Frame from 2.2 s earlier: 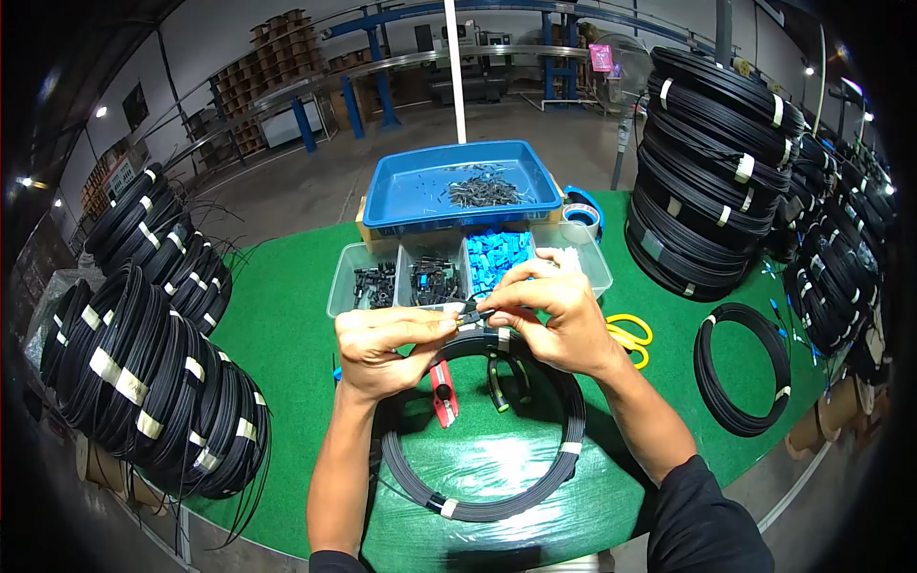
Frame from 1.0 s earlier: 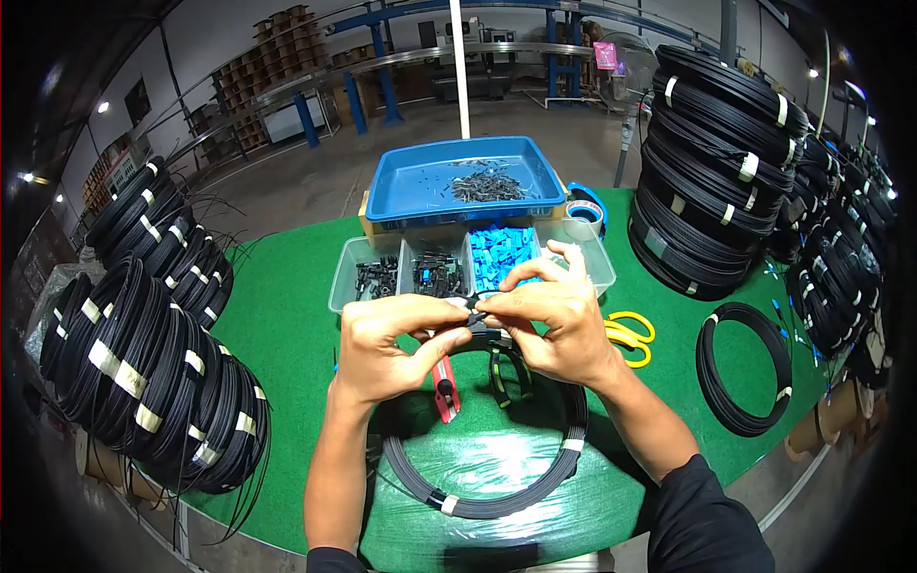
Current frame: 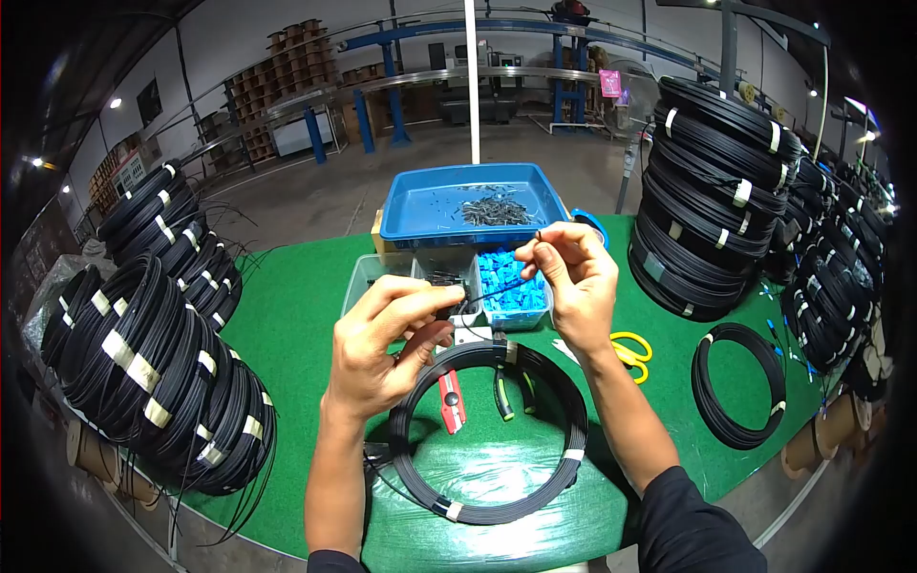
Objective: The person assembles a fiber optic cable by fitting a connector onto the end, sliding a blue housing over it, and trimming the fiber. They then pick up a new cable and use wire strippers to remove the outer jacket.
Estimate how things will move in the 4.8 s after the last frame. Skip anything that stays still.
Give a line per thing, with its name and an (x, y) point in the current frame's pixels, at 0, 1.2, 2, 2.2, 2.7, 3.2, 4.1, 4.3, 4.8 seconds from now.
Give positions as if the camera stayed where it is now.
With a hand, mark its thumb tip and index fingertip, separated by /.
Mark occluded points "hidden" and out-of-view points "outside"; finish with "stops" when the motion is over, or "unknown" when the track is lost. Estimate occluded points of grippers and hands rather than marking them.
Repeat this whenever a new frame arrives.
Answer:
left hand: (446, 328)/(453, 293) (444, 326)/(418, 305) (435, 321)/(394, 271) (430, 322)/(388, 276) (433, 328)/(397, 283) (442, 334)/(409, 286) (445, 335)/(416, 285) (449, 337)/(423, 287) (446, 332)/(429, 296)
right hand: (536, 245)/(537, 236) (517, 264)/(520, 255) (509, 302)/(513, 291) (524, 309)/(524, 299) (523, 347)/(500, 333) (524, 355)/(498, 338) (520, 349)/(493, 336) (524, 360)/(497, 337) (523, 355)/(491, 330)

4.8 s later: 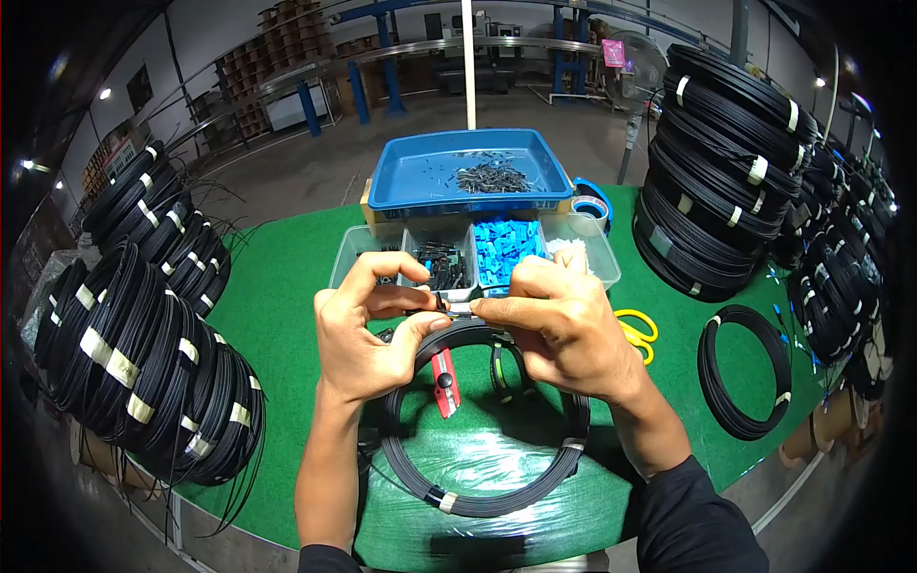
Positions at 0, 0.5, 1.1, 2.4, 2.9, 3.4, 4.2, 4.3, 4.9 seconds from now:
black fiber connector: (441, 305) (441, 304) (443, 306) (452, 315) (459, 321) (462, 320) (464, 323) (464, 324) (454, 320)
left hand: (435, 313)/(413, 273) (436, 309)/(425, 298) (434, 307)/(423, 294) (441, 314)/(429, 302) (447, 318)/(435, 305) (447, 316)/(437, 304) (448, 321)/(434, 303) (449, 322)/(434, 304) (437, 314)/(427, 300)
right hand: (522, 339)/(485, 311) (505, 324)/(473, 302) (475, 324)/(469, 303) (479, 317)/(480, 309) (479, 323)/(495, 315) (501, 325)/(499, 323) (473, 328)/(489, 316) (477, 327)/(491, 319) (468, 323)/(479, 310)

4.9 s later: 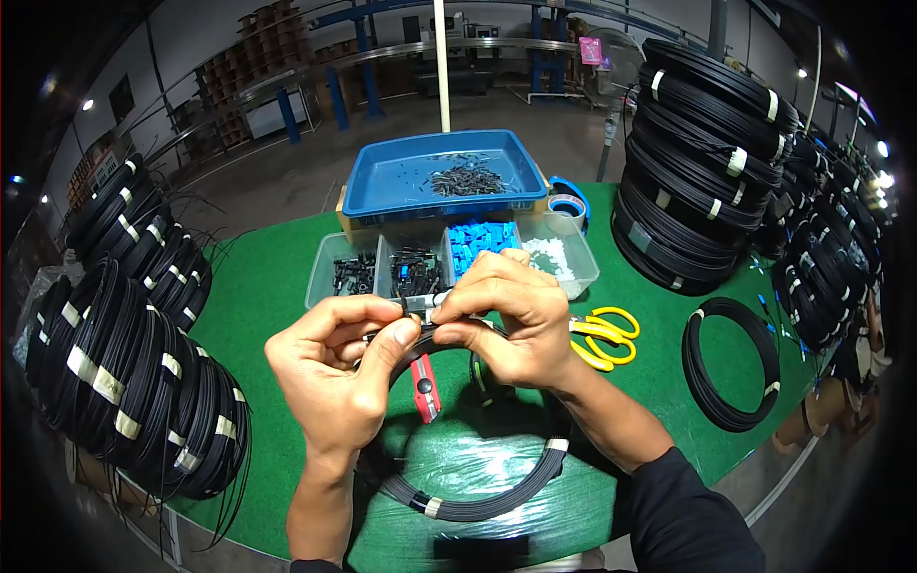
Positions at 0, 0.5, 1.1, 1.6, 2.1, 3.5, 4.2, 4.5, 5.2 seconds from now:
black fiber connector: (421, 328) (429, 324) (425, 330) (423, 335) (422, 335) (435, 332) (433, 326) (441, 325) (443, 332)
left hand: (404, 323)/(393, 308) (414, 322)/(404, 310) (407, 321)/(397, 310) (409, 324)/(396, 312) (410, 328)/(397, 316) (416, 335)/(418, 320) (418, 335)/(418, 317) (427, 335)/(423, 314) (437, 341)/(429, 322)
right hand: (437, 330)/(447, 316) (460, 323)/(449, 314) (456, 330)/(455, 318) (445, 334)/(449, 319) (444, 337)/(448, 320) (451, 334)/(469, 331) (456, 320)/(453, 305) (465, 316)/(459, 312) (465, 329)/(462, 335)

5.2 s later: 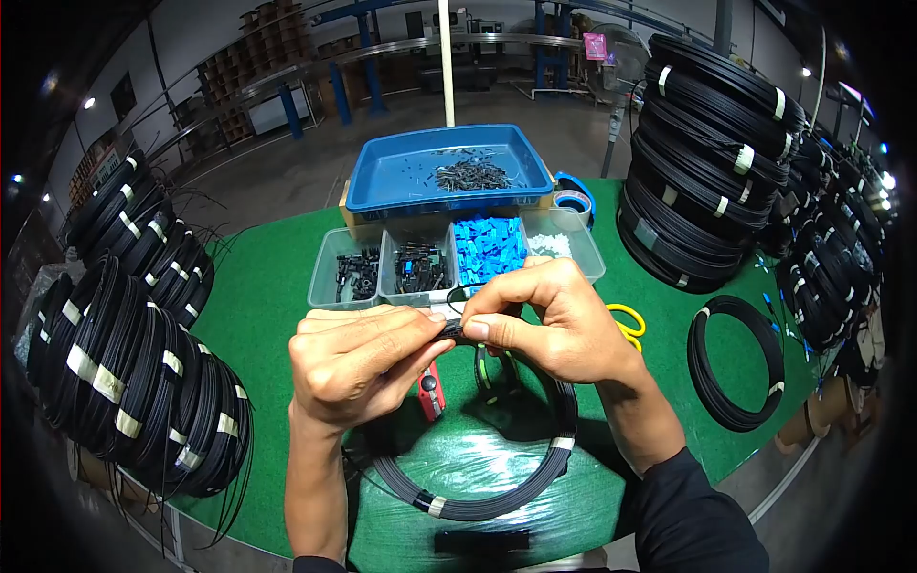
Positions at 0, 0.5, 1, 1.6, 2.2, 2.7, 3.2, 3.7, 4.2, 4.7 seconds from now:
black fiber connector: (450, 329) (452, 331) (453, 346) (448, 324) (440, 299) (439, 309) (436, 317) (434, 307) (454, 321) (460, 325)
left hand: (443, 338)/(435, 319) (442, 340)/(439, 325) (451, 353)/(448, 341) (437, 333)/(426, 316) (421, 313)/(415, 297) (426, 321)/(422, 307) (427, 332)/(423, 320) (418, 324)/(415, 314) (436, 327)/(442, 325) (439, 340)/(450, 333)
right hand: (472, 327)/(469, 332) (473, 330)/(469, 334) (479, 341)/(470, 337) (503, 315)/(477, 276) (477, 294)/(479, 286) (470, 321)/(465, 316) (458, 329)/(456, 326) (462, 318)/(462, 317) (472, 326)/(474, 315) (475, 325)/(476, 320)

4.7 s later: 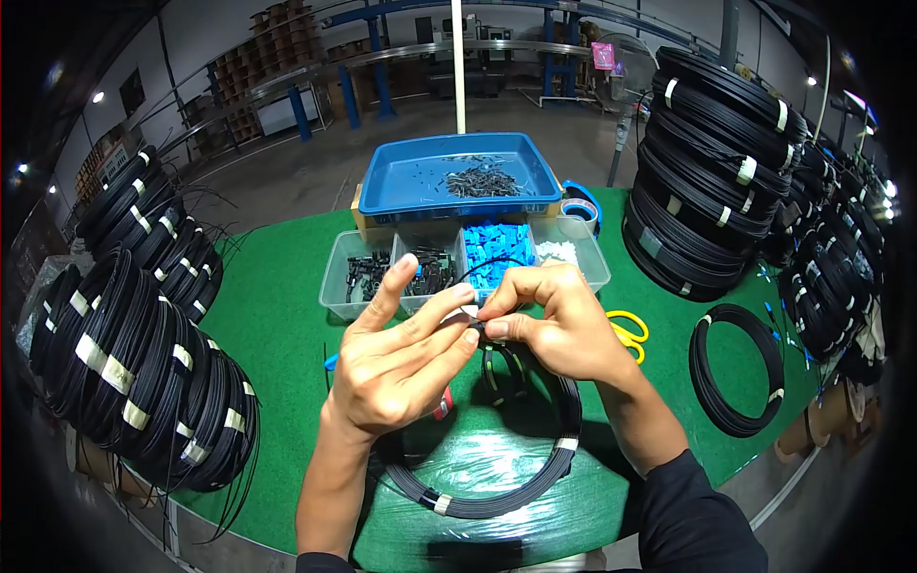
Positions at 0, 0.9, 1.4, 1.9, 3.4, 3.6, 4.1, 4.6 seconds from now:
coiled black fiber optic cable: (479, 420) (488, 419) (490, 417) (494, 417) (487, 418) (491, 416) (492, 418) (501, 414)
left hand: (454, 339)/(465, 332) (452, 334)/(453, 317) (446, 331)/(446, 319) (452, 329)/(450, 318) (468, 331)/(470, 330) (452, 333)/(448, 324) (469, 343)/(476, 334) (468, 342)/(472, 338)
right hand: (487, 326)/(489, 321) (483, 334)/(480, 329) (483, 330)/(480, 323) (498, 322)/(494, 320) (496, 322)/(496, 317) (486, 337)/(485, 327) (494, 322)/(493, 318) (508, 338)/(505, 332)

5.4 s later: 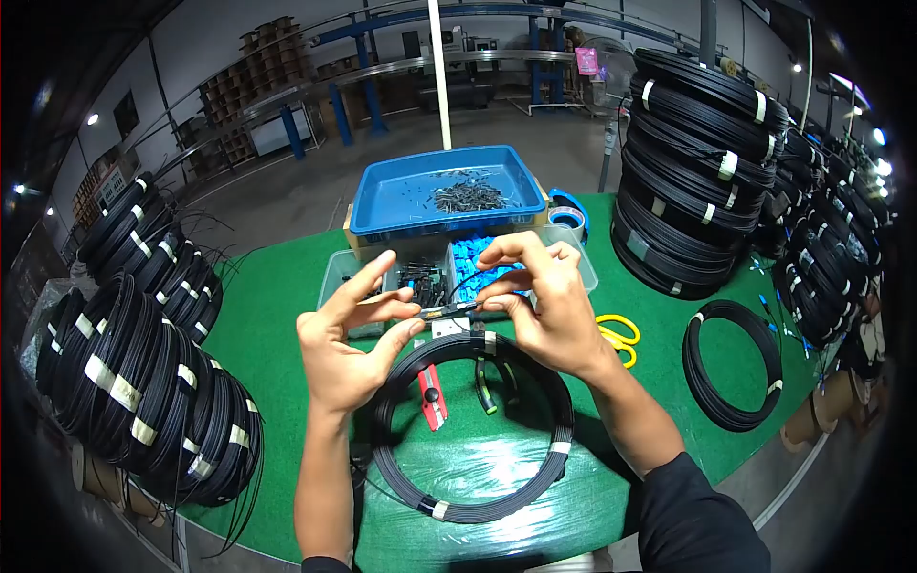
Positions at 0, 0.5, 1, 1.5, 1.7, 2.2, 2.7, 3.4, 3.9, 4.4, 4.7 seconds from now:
coiled black fiber optic cable: (471, 425) (473, 425) (471, 426) (473, 426) (472, 425) (465, 426) (472, 422) (479, 417) (482, 405) (484, 400) (481, 407)
black fiber connector: (446, 311) (443, 314) (431, 318) (444, 314) (457, 308) (444, 325) (449, 321) (546, 252) (530, 270) (522, 269) (513, 267)
left hand: (419, 324)/(389, 253) (416, 320)/(365, 251) (406, 312)/(346, 255) (403, 308)/(349, 259) (385, 303)/(314, 241) (425, 330)/(397, 269) (431, 332)/(402, 270) (456, 281)/(455, 279) (477, 262)/(498, 255) (480, 281)/(486, 270) (479, 268)/(482, 257)
right hand: (503, 296)/(487, 259) (486, 313)/(466, 280) (478, 344)/(432, 317) (474, 320)/(473, 302) (488, 308)/(492, 293) (470, 326)/(468, 309) (478, 321)/(473, 305) (562, 260)/(563, 261) (552, 277)/(553, 274) (544, 276)/(545, 272) (534, 275)/(534, 272)

